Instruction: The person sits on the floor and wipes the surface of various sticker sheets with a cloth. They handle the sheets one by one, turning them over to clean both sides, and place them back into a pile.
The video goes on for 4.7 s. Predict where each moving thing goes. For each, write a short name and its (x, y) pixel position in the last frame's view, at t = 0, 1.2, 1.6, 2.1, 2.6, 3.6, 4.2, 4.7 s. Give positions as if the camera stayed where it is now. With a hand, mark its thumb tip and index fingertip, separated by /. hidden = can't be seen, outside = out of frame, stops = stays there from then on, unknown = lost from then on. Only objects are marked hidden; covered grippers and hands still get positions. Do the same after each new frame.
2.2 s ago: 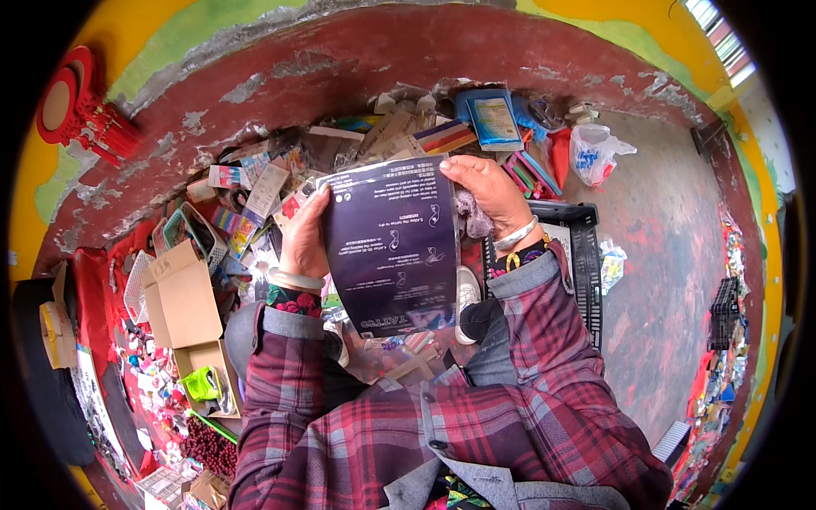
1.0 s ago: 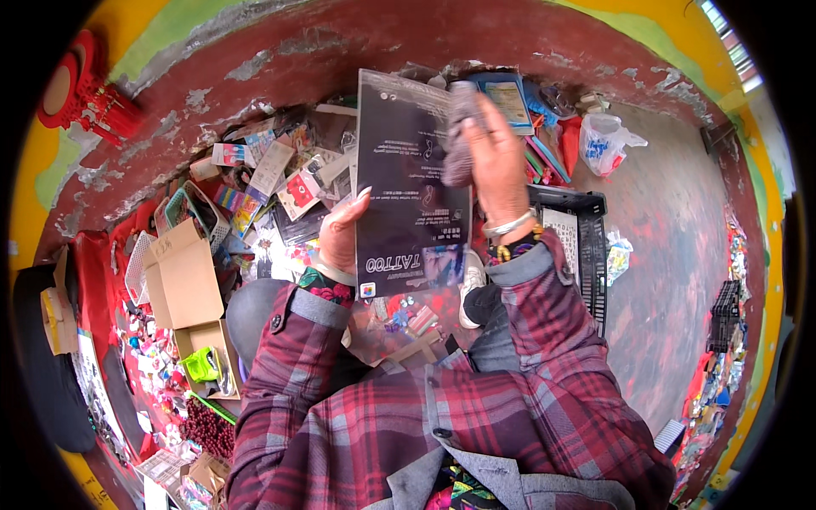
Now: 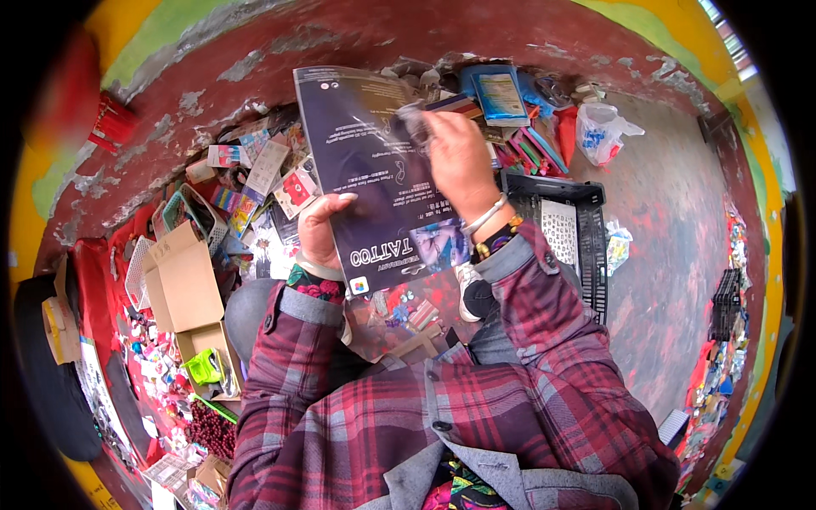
letter tattoo sticker sheet with dark back: (380, 178) (416, 175) (392, 210) (381, 219) (347, 212) (369, 210) (372, 230) (380, 212)
gray-purple cloth: (409, 125) (487, 153) (407, 181) (410, 183) (451, 187) (424, 226) (425, 236) (425, 226)
left hand: (341, 199)/(359, 188) (357, 184)/(342, 141) (387, 187)/(380, 174) (348, 175)/(342, 174) (243, 164)/(244, 163) (358, 183)/(361, 182) (365, 181)/(371, 179) (370, 180)/(369, 172)
right hand: (436, 136)/(426, 114) (475, 122)/(471, 110) (394, 191)/(389, 151) (398, 199)/(389, 164) (440, 188)/(431, 162) (394, 197)/(386, 178) (395, 206)/(391, 203) (403, 193)/(395, 185)

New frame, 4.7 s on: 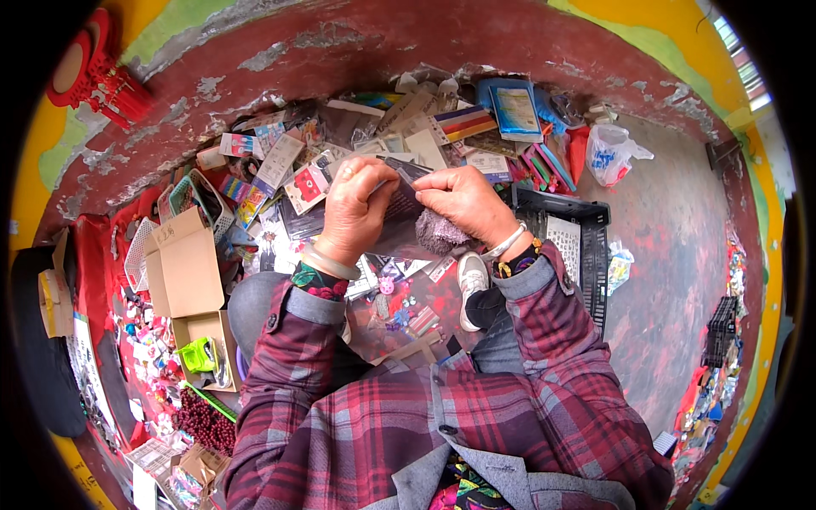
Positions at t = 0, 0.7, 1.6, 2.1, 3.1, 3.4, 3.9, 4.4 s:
letter tattoo sticker sheet with dark back: (398, 214) (405, 207) (408, 216) (395, 222) (416, 228) (414, 222) (413, 221) (423, 232)
gray-purple cloth: (440, 232) (427, 223) (435, 224) (432, 220) (444, 227) (443, 233) (446, 232) (458, 178)
left hand: (391, 182)/(391, 173) (397, 186)/(400, 177) (397, 179)/(392, 173) (384, 177)/(388, 172) (411, 199)/(398, 171) (406, 197)/(397, 177) (402, 193)/(399, 182) (395, 183)/(399, 178)
right hand: (422, 197)/(413, 189) (417, 189)/(407, 177) (417, 183)/(411, 171) (417, 186)/(414, 183) (425, 188)/(425, 184) (422, 192)/(420, 189) (423, 191)/(423, 189) (455, 141)/(457, 144)

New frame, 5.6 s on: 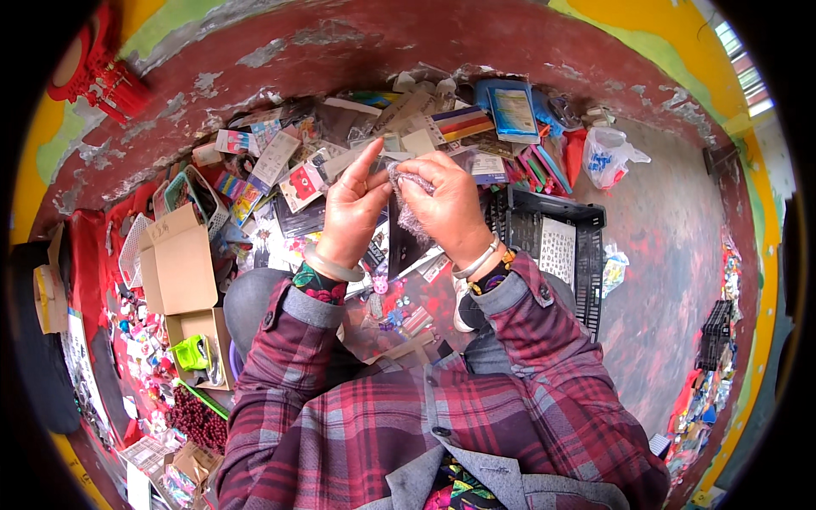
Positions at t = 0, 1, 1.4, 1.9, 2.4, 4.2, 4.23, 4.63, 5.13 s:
letter tattoo sticker sheet with dark back: (403, 240) (413, 226) (401, 230) (396, 174) (389, 216) (405, 212) (407, 212) (426, 231) (405, 184)
gray-purple cloth: (411, 204) (429, 172) (395, 176) (392, 237) (448, 224) (451, 164) (449, 169) (381, 193) (482, 180)
left hand: (390, 188)/(379, 143) (393, 188)/(388, 148) (385, 178)/(389, 151) (332, 154)/(337, 129) (371, 170)/(378, 144) (383, 174)/(391, 162) (387, 175)/(394, 163) (400, 202)/(411, 180) (345, 172)/(348, 148)
right hand: (404, 183)/(401, 170) (433, 159)/(432, 150) (410, 179)/(403, 159) (401, 228)/(394, 226) (425, 196)/(422, 189) (463, 138)/(466, 131) (452, 146)/(456, 137) (398, 195)/(389, 182) (487, 156)/(475, 145)

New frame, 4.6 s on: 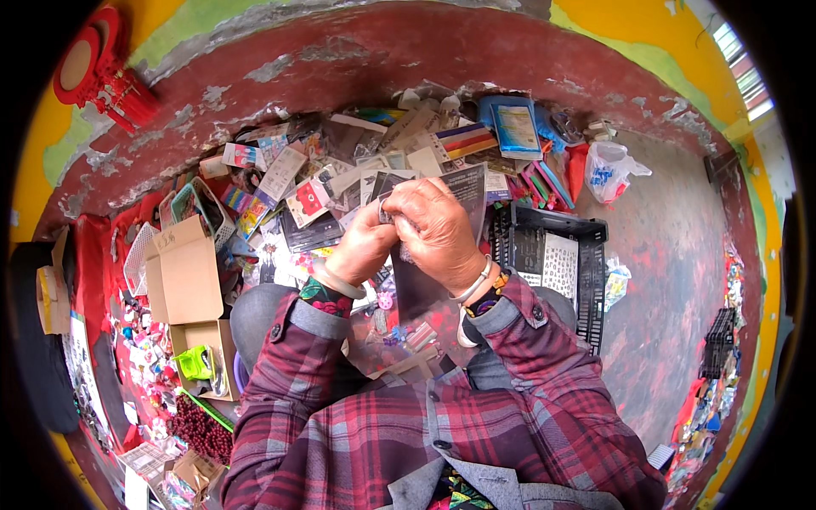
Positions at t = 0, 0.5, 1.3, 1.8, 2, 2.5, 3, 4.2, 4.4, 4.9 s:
letter tattoo sticker sheet with dark back: (431, 249) (410, 202) (410, 149) (376, 143) (370, 138) (419, 131) (622, 291) (558, 279) stops
gray-purple cloth: (388, 213) (485, 199) (481, 221) (482, 225) (481, 222) (525, 229) (604, 359) (557, 322) (561, 329) (563, 210)
left hand: (406, 222)/(416, 200) (353, 192)/(355, 168) (358, 195)/(355, 155) (325, 171)/(328, 154) (327, 174)/(325, 155) (326, 173)/(328, 152) (332, 181)/(346, 165) (363, 259)/(371, 260) (368, 259)/(375, 261) (375, 281)/(373, 283)
right hand: (404, 215)/(395, 202) (490, 175)/(479, 165) (464, 172)/(450, 173) (459, 182)/(446, 182) (462, 182)/(449, 181) (520, 182)/(513, 191) (622, 336)/(624, 325) (569, 311)/(566, 316) (567, 315)/(567, 319) (604, 170)/(587, 163)

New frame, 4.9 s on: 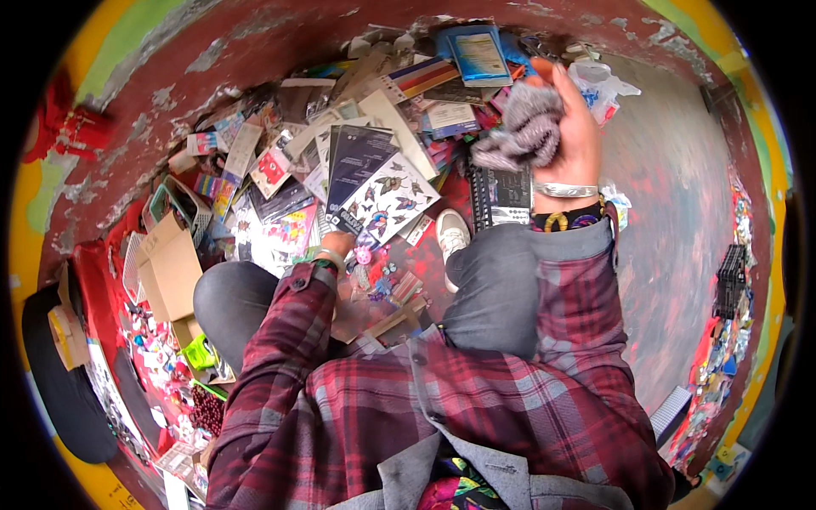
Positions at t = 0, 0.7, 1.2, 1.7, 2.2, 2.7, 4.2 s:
gray-purple cloth: (520, 130) (488, 147) (472, 150) (473, 156) (486, 145) (466, 155) (377, 119)
butterfly tattoo sticker sheet: (385, 203) (385, 203) (385, 203) (409, 200) (362, 145) (292, 107) (299, 133)
left hand: (352, 236)/(351, 238) (388, 194)/(369, 173) (380, 192)/(378, 177) (404, 175)/(409, 172) (314, 137)/(313, 134) (208, 149)/(212, 136) (278, 134)/(300, 107)
right hand: (565, 76)/(541, 71) (511, 85)/(494, 86) (492, 89)/(472, 92) (491, 95)/(472, 96) (486, 88)/(471, 91) (485, 95)/(424, 92) (402, 89)/(392, 68)

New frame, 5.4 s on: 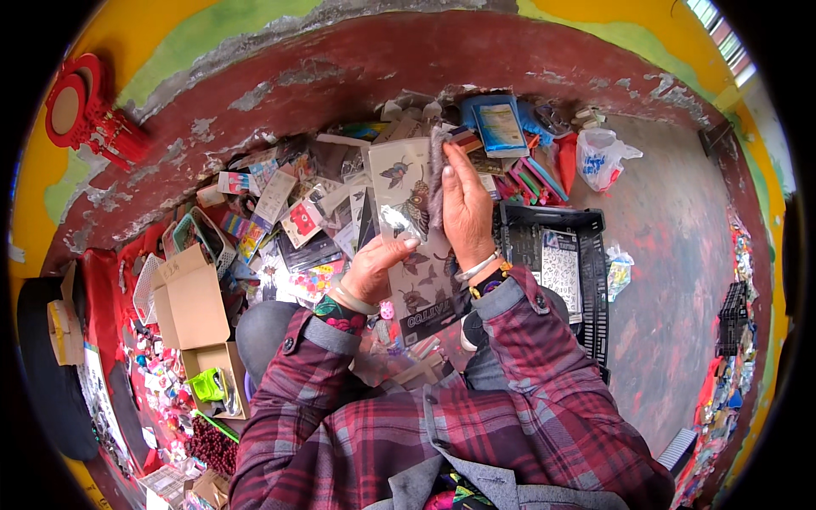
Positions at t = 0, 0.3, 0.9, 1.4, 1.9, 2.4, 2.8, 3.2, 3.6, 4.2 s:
gray-purple cloth: (437, 176) (384, 186) (393, 188) (442, 222) (520, 183) (474, 189) (467, 194) (509, 182) (427, 176) (406, 206)
butterfly tattoo sticker sheet: (413, 236) (449, 228) (447, 249) (422, 264) (420, 264) (399, 236) (411, 243) (427, 221) (403, 206) (346, 173)
left hand: (410, 263)/(418, 236) (422, 266)/(439, 241) (420, 268)/(439, 252) (412, 276)/(441, 248) (395, 275)/(416, 255) (354, 246)/(367, 233) (365, 248)/(382, 235) (371, 249)/(383, 247) (369, 226)/(389, 217) (306, 195)/(340, 173)
right hand: (443, 171)/(445, 147) (394, 207)/(385, 181) (397, 206)/(397, 178) (416, 194)/(448, 199) (545, 135)/(527, 160) (495, 149)/(473, 142) (479, 159)/(467, 157) (536, 146)/(523, 149) (444, 155)/(439, 140) (389, 225)/(368, 197)

